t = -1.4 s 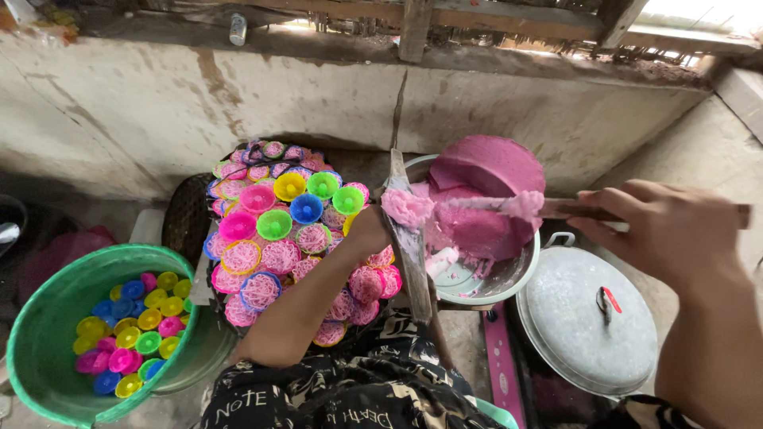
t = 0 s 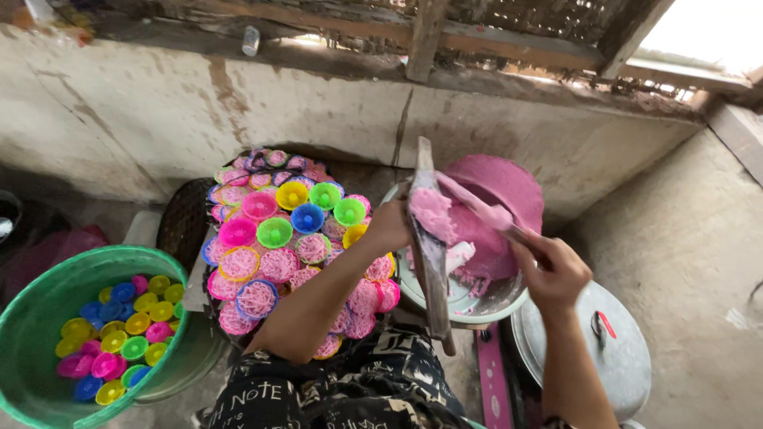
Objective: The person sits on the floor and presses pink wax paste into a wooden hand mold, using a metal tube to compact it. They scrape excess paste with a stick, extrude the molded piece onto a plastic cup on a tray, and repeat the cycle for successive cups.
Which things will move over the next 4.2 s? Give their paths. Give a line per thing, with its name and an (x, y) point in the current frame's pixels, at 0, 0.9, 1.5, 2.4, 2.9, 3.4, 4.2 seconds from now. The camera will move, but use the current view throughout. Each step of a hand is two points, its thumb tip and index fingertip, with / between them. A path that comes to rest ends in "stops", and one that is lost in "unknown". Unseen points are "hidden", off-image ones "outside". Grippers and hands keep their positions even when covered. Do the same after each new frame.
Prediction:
wooden hand mold with metal tube: (429, 236) (410, 233) (300, 196) (350, 253) (364, 248) (417, 256) (553, 253)
wooden plunger with white piston: (446, 336) (428, 317) (394, 295) (451, 234) (413, 240) (509, 220) (661, 305)
wooden paste stick: (498, 222) (474, 266) (486, 263) hidden hidden hidden (468, 302)
left hand: (421, 222)/(419, 204) (407, 233)/(402, 228) (339, 227)/(339, 204) (361, 277)/(363, 247) (374, 277)/(372, 254) (367, 199)/(408, 104) (409, 260)/(415, 259)
right hand: (515, 245)/(525, 236) (497, 273)/(502, 267) (500, 276)/(508, 260) (424, 306)/(466, 208) (399, 320)/(429, 227) (507, 306)/(459, 303) (675, 376)/(553, 333)

